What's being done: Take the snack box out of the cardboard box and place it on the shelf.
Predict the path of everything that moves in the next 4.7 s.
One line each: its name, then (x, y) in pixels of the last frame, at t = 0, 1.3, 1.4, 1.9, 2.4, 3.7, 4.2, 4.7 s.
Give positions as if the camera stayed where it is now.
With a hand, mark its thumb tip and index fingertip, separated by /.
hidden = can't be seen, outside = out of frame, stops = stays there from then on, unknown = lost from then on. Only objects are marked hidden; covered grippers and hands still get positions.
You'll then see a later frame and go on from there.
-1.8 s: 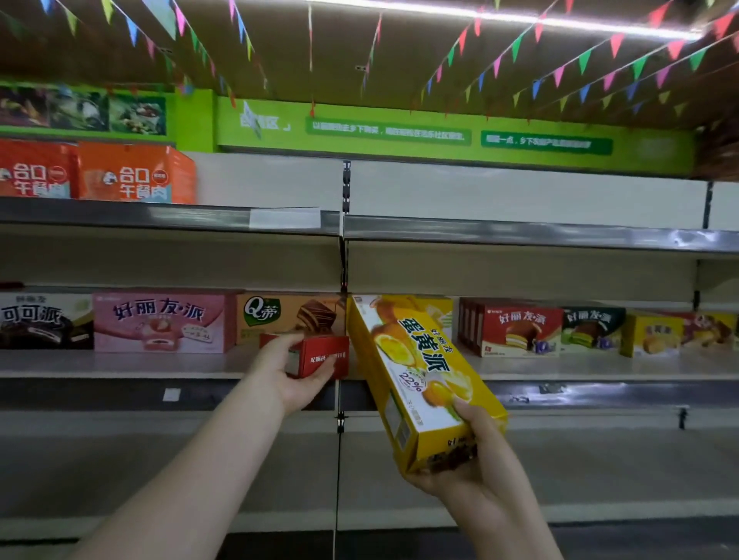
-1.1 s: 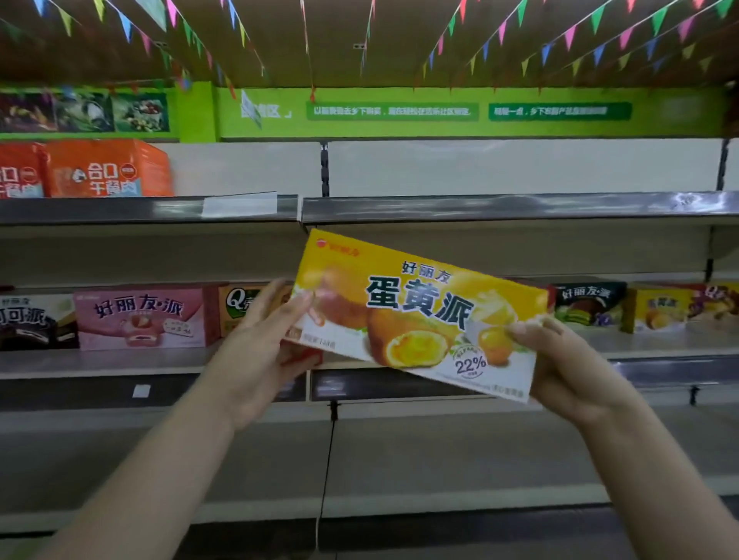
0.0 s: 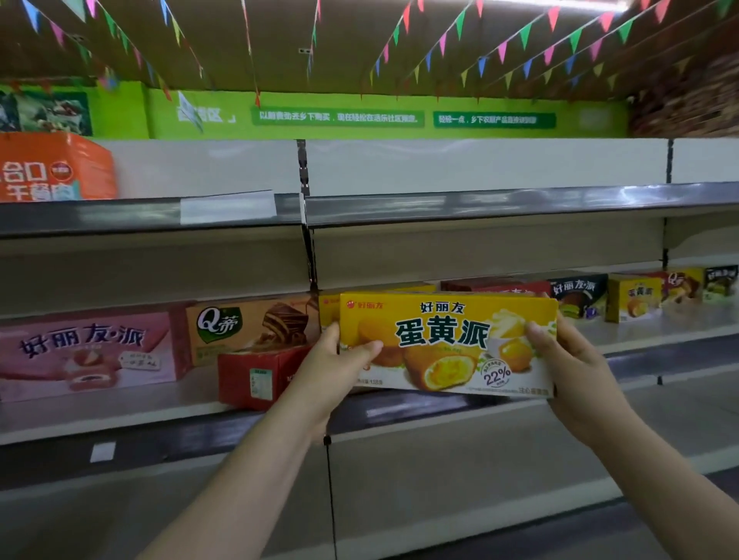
yellow egg-yolk pie box: (447, 343) (412, 310) (409, 310) (405, 314) (404, 317) stops
small red choco pie box: (261, 376) (261, 376) (261, 376) (261, 376) (261, 376) (261, 376) (269, 368) (261, 349)
left hand: (379, 338)/(376, 324) (343, 291)/(343, 307) (340, 289)/(341, 308) (343, 288)/(341, 308) (318, 304)/(331, 310) (333, 322)/(317, 288) (260, 348)/(247, 368) (231, 361)/(165, 313)
right hand: (527, 324)/(514, 305) (435, 285)/(427, 303) (435, 282)/(423, 302) (444, 277)/(428, 294) (446, 285)/(429, 304) (372, 310)/(362, 275) (273, 342)/(277, 347) (279, 325)/(277, 290)

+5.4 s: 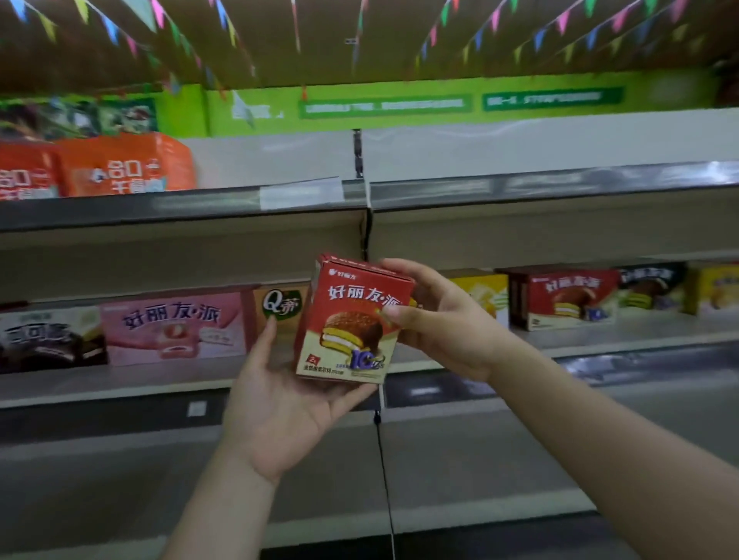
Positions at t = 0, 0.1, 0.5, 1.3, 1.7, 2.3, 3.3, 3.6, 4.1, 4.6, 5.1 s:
small red choco pie box: (353, 320) (376, 336) (504, 333) outside outside outside outside outside outside outside outside
left hand: (286, 312)/(346, 324) (322, 330)/(378, 347) (525, 364)/(459, 284) outside outside outside outside outside outside/(734, 261) outside/(735, 256) outside
right hand: (386, 311)/(379, 267) (403, 326)/(394, 280) (601, 279)/(550, 303) outside outside outside outside outside outside outside outside

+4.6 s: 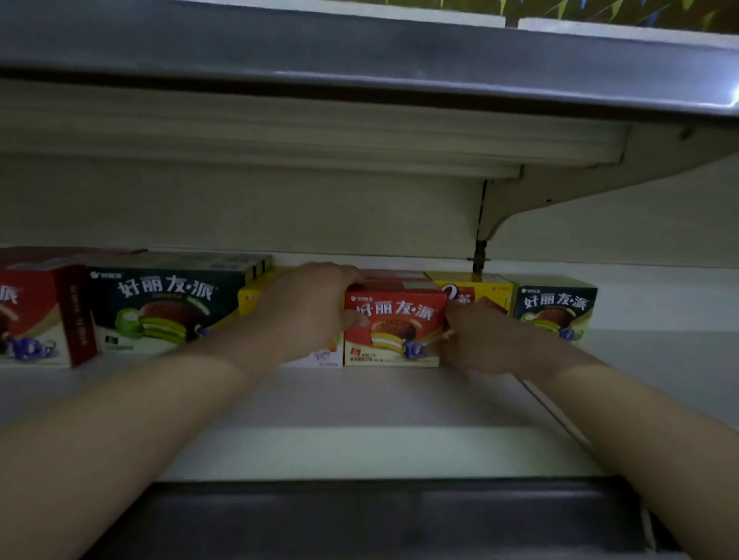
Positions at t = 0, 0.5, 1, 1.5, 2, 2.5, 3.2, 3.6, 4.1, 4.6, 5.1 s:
left hand: (370, 312)/(370, 270) (321, 363)/(330, 325) unknown
right hand: (427, 342)/(431, 321) (391, 361)/(421, 345) unknown

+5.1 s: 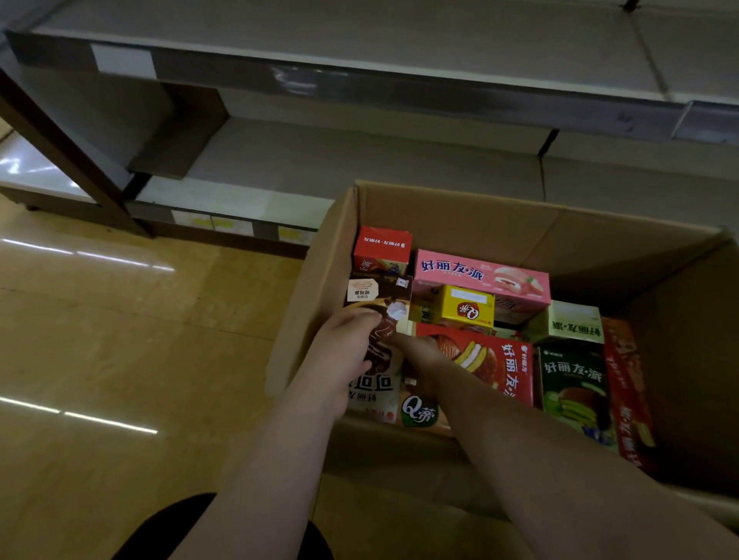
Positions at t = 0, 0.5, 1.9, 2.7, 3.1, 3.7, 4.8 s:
cream and brown cocoa pie box: (375, 344) (379, 337) (345, 256) (380, 267) (461, 279) outside hidden
small red choco pie box: (382, 251) (382, 251) (393, 252) (523, 255) (594, 282) hidden hidden
left hand: (380, 314)/(379, 310) (392, 304)/(393, 301) (357, 301)/(307, 280) (389, 275)/(367, 262) (480, 291)/(454, 277) unknown
right hand: (374, 331)/(396, 340) (378, 337)/(388, 342) (378, 267)/(394, 242) (523, 271)/(510, 277) (598, 305)/(559, 302) unknown

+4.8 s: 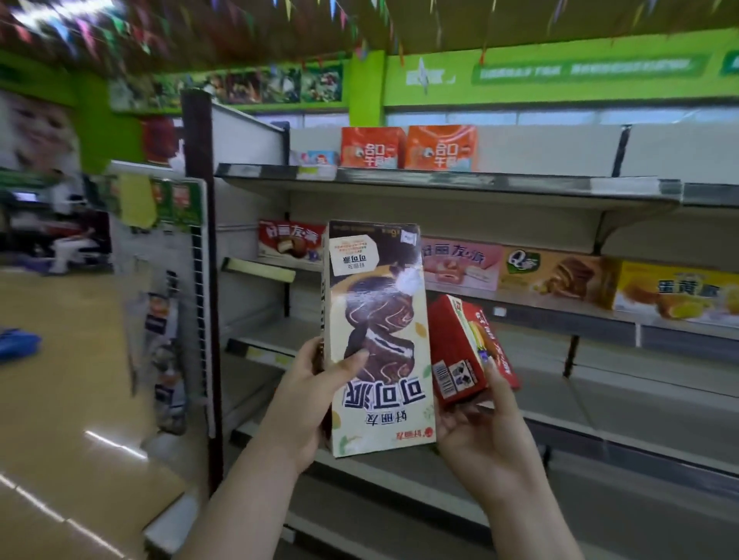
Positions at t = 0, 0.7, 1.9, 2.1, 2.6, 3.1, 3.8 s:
cream and brown cocoa pie box: (379, 336) (306, 297) (254, 248) (256, 259) (280, 253) (247, 244) (272, 253)
small red choco pie box: (470, 350) (398, 309) (410, 273) stops
left hand: (368, 363)/(358, 341) (304, 311)/(305, 304) (266, 289)/(260, 269) (266, 292)/(266, 265) (259, 271)/(241, 243) (270, 272)/(260, 248) (265, 248)/(270, 242)
right hand: (490, 369)/(451, 366) (385, 308)/(390, 323) (300, 245)/(310, 262) (329, 251)/(319, 271) (332, 275)/(343, 273) (288, 283)/(333, 276) (307, 277)/(342, 272)

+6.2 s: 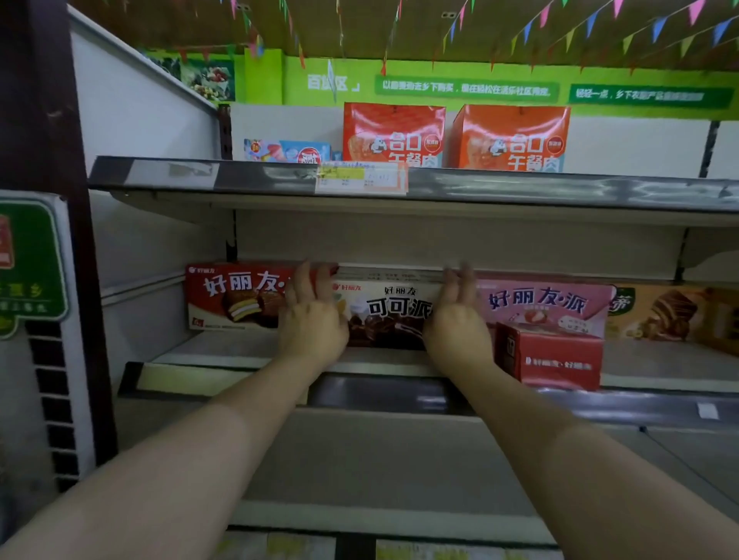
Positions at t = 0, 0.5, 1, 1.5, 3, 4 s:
cream and brown cocoa pie box: (387, 312) (403, 322) (403, 322) (403, 322) hidden hidden
small red choco pie box: (551, 357) (550, 360) (594, 406) (555, 478) hidden hidden
left hand: (340, 311)/(321, 264) (520, 344)/(507, 347) (574, 438)/(528, 386) (489, 455)/(415, 361) unknown
right hand: (442, 318)/(452, 265) (531, 319)/(545, 337) (601, 439)/(605, 369) (659, 521)/(605, 394) unknown

